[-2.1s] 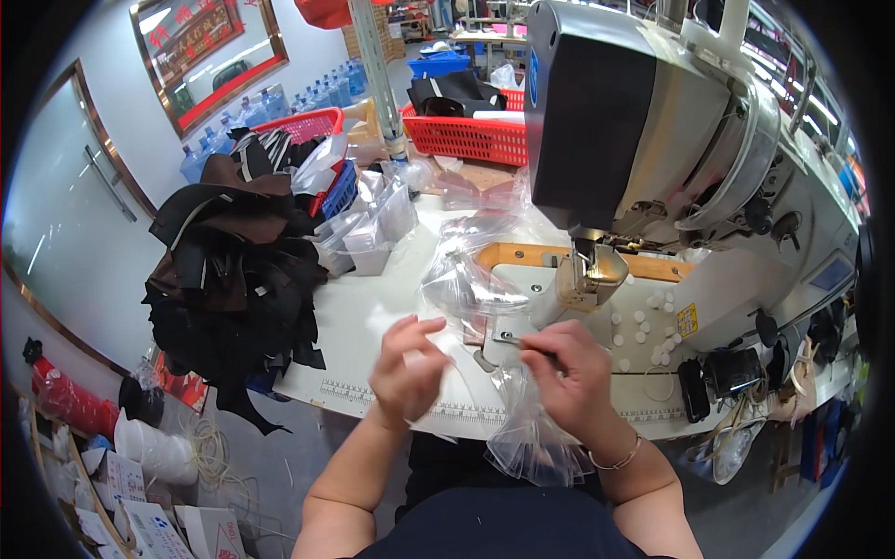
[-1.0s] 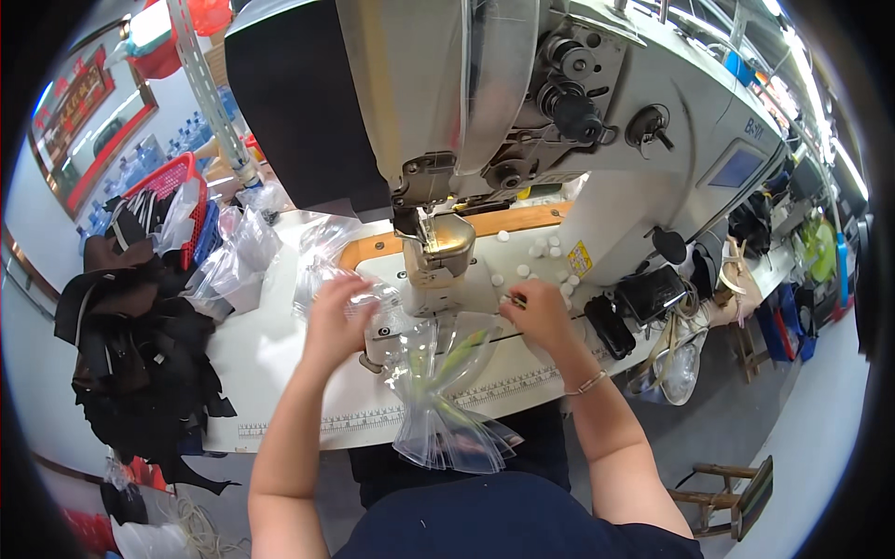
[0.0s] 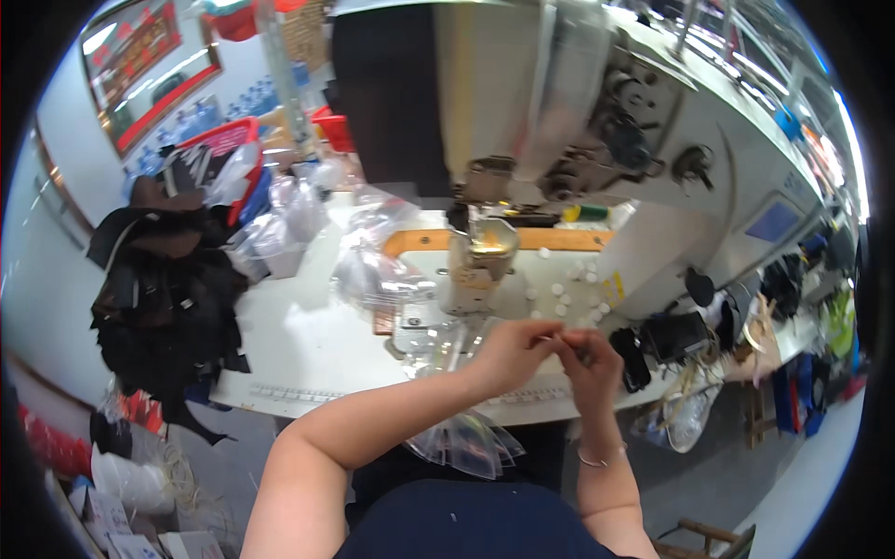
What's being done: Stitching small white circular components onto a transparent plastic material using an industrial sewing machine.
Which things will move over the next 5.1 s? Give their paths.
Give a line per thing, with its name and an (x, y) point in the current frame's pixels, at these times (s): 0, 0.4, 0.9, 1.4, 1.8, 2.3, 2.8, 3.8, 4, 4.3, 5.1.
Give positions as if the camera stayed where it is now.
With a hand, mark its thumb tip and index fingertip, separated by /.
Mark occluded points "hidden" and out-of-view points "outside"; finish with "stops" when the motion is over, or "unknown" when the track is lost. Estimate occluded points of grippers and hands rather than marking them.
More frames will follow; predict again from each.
small dark thread snips: (582, 355) (588, 357) (597, 340) (589, 359) (561, 348) (535, 340) (581, 344) (534, 350) (554, 336) (525, 335) (479, 354)
clear plastic piece: hidden hidden hidden hidden hidden hidden (455, 401) (482, 461) (490, 475) (396, 424) (449, 322)
small white disc: (557, 337) (569, 347) (575, 337) hidden hidden hidden hidden hidden hidden hidden (432, 367)
left hand: (556, 345)/(561, 329) (559, 352)/(561, 343) (567, 343)/(572, 333) (457, 347)/(450, 315) (451, 351)/(441, 317) (446, 355)/(447, 337) (438, 378)/(441, 349) (454, 451)/(477, 453) (450, 455)/(471, 459) (383, 400)/(388, 381) (423, 380)/(423, 364)
right hand: (559, 344)/(565, 340) (560, 362)/(565, 354) (572, 347)/(581, 343) (571, 353)/(573, 346) (539, 349)/(538, 343) (522, 339)/(532, 333) (554, 344)/(558, 348) (526, 376)/(508, 336) (526, 354)/(524, 319) (511, 350)/(513, 310) (439, 377)/(446, 368)

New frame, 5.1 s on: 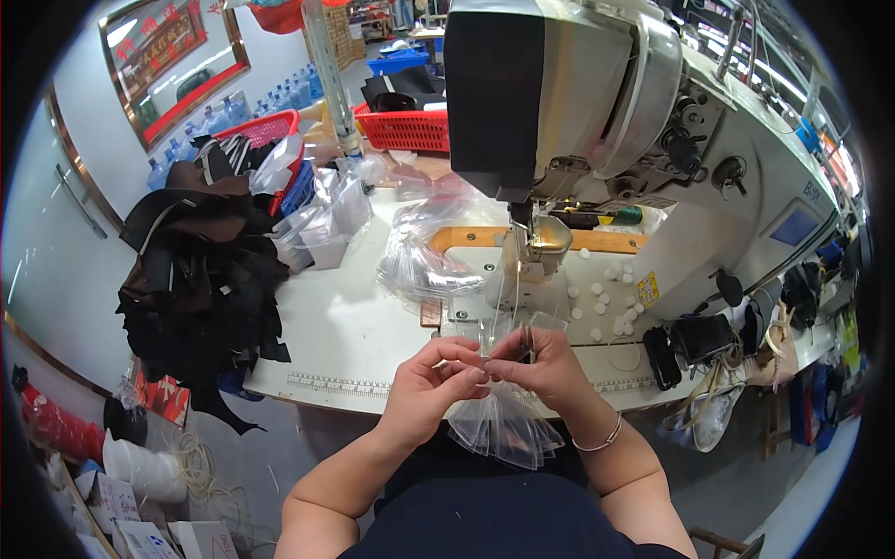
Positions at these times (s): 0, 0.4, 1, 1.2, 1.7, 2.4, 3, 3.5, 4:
small dark thread snips: (527, 345) (532, 350) (524, 364) (524, 355) (564, 342) (545, 355) hidden hidden hidden
clear plastic piece: (501, 314) (496, 326) (493, 334) (495, 333) (499, 348) (510, 345) (511, 318) (519, 287) (530, 257)
small white disc: (484, 358) (483, 361) (481, 360) (484, 359) (484, 360) (502, 363) (504, 326) (498, 309) (516, 257)
left hand: (475, 370)/(475, 355) (474, 363)/(473, 356) (471, 363)/(468, 355) (472, 358)/(470, 348) (474, 361)/(475, 358) (491, 366)/(493, 361) (490, 328)/(493, 327) (490, 307)/(488, 308) (506, 255)/(507, 256)
right hand: (489, 368)/(495, 359) (499, 362)/(497, 358) (491, 371)/(493, 364) (490, 369)/(494, 368) (529, 347)/(537, 324) (511, 368)/(512, 365) (543, 313)/(540, 295) (556, 280)/(550, 270) (574, 252)/(566, 235)

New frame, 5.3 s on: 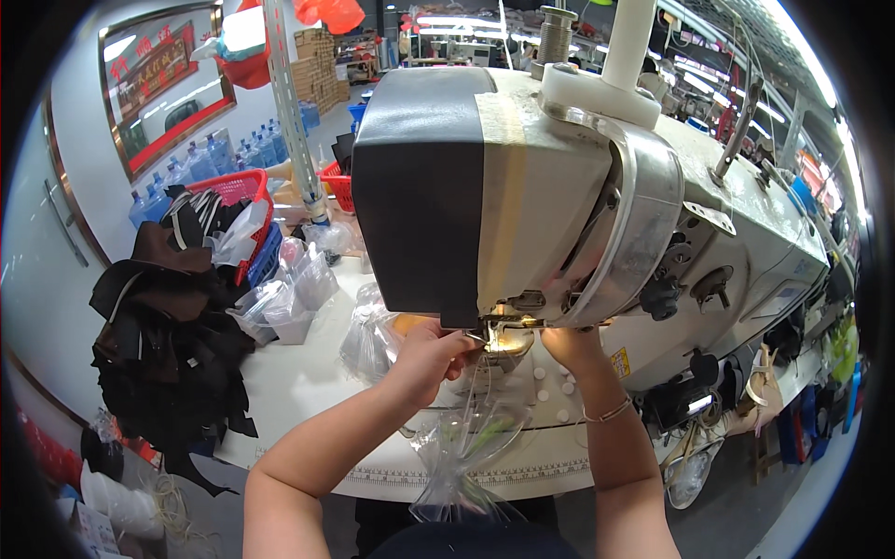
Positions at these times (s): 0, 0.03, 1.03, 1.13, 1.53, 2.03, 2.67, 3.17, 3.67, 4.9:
small dark thread snips: hidden hidden (574, 350) (575, 351) (525, 423) hidden hidden hidden (519, 403) hidden
left hand: (475, 342)/(475, 342) (475, 342)/(475, 342) (468, 336)/(467, 338) (468, 339)/(469, 341) (474, 339)/(468, 339) (479, 340)/(473, 341) (475, 333)/(475, 304) (479, 330)/(488, 316) (467, 341)/(471, 345) (472, 342)/(474, 303)
right hand: (541, 317)/(538, 294) (537, 314)/(535, 291) (547, 349)/(553, 357) (548, 353)/(554, 360) (495, 414)/(509, 375) (527, 387)/(511, 374) (542, 364)/(528, 353) (552, 351)/(530, 339) (494, 397)/(499, 394) (567, 329)/(574, 327)

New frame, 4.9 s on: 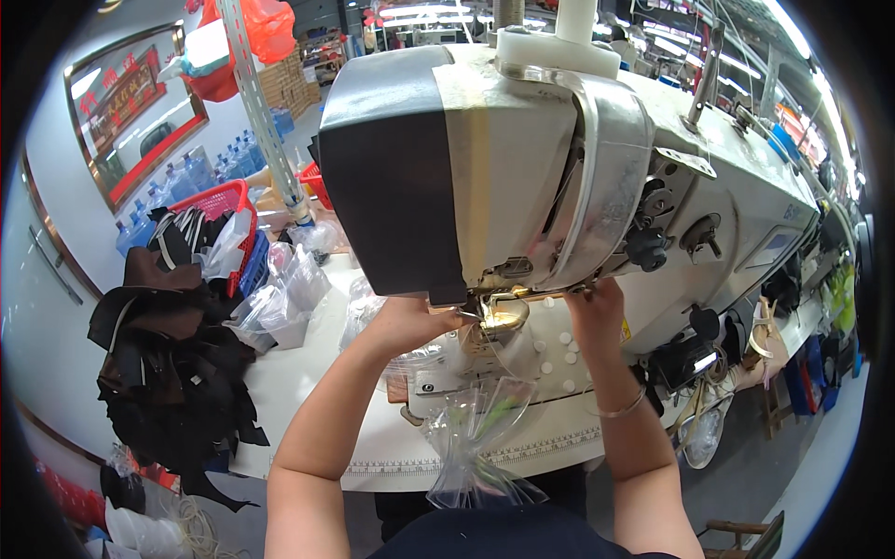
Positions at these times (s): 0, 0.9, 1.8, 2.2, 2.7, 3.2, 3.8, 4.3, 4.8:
small dark thread snips: hidden hidden (568, 337) (569, 333) (564, 298) (573, 319) (584, 346) (494, 438) (403, 424)
clear plastic piece: (475, 326) (485, 335) (492, 343) (484, 342) (477, 336) (476, 338) (378, 272) (353, 412) (378, 424)
small white disc: hidden hidden hidden hidden hidden hidden (383, 265) (357, 412) (385, 430)
left hand: (466, 322)/(463, 283) (470, 319)/(462, 312) (466, 322)/(461, 324) (466, 322)/(458, 326) (457, 319)/(453, 324) (462, 328)/(459, 333) (382, 273)/(377, 273) (351, 424)/(356, 429) (379, 434)/(380, 446)
right hand: (560, 298)/(567, 295) (547, 316)/(525, 304) (542, 335)/(542, 339) (550, 309)/(549, 307) (548, 282)/(543, 279) (547, 246)/(543, 235) (573, 334)/(568, 316) (488, 456)/(459, 429) (419, 432)/(408, 413)

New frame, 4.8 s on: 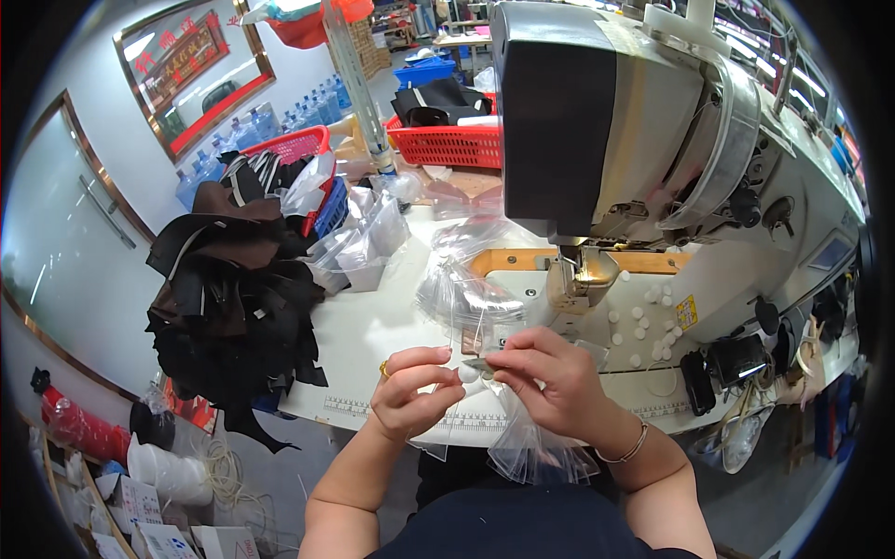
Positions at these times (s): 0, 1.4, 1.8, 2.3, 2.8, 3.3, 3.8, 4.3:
small dark thread snips: (489, 366) (641, 379) (653, 388) (652, 348) (638, 357) (671, 383) (671, 380) (696, 369)
clear plastic piece: (461, 366) (456, 258) (469, 258) hidden hidden hidden hidden hidden
small white disc: hidden (636, 358) (636, 358) (636, 358) (648, 361) (660, 364) (664, 362) hidden
left hand: (459, 377)/(460, 388) (444, 258)/(428, 232) (452, 227)/(462, 243) (467, 253)/(467, 236) (586, 382)/(593, 369) (656, 367)/(653, 362) (661, 364)/(655, 364) (646, 344)/(643, 341)
right hand: (503, 377)/(498, 354) (637, 385)/(637, 375) (642, 386)/(642, 376) (639, 347)/(643, 343) (635, 360)/(641, 352) (652, 374)/(658, 370) (653, 371)/(662, 368) (680, 358)/(683, 362)

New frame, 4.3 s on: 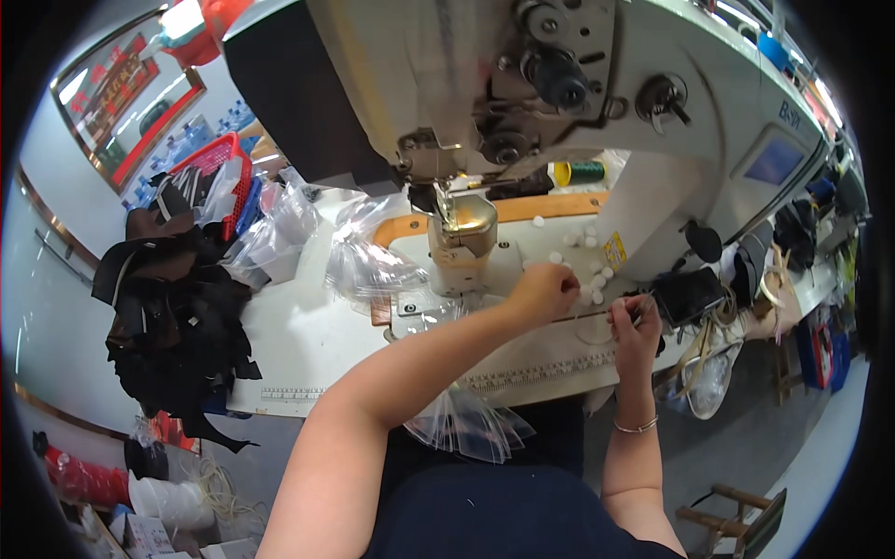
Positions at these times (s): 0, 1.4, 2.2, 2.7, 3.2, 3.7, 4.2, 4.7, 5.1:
small dark thread snips: (636, 314) (542, 339) (484, 351) (484, 359) (484, 360) (483, 360) (482, 362) (488, 355) (500, 337)
clear plastic piece: hidden (457, 368) (451, 359) (447, 360) (448, 362) (447, 362) (447, 363) (449, 360) (454, 345)
left hand: (574, 293)/(571, 291) (397, 380)/(409, 353) (441, 381)/(442, 374) (442, 379)/(437, 372) (446, 381)/(437, 371) (443, 377)/(442, 375) (445, 377)/(442, 378) (439, 371)/(439, 363) (438, 365)/(434, 361)
right hand: (614, 304)/(620, 308) (508, 348)/(508, 343) (460, 378)/(457, 373) (466, 379)/(457, 372) (458, 380)/(461, 376) (460, 384)/(459, 376) (462, 387)/(460, 378) (458, 369)/(461, 369) (483, 319)/(485, 304)

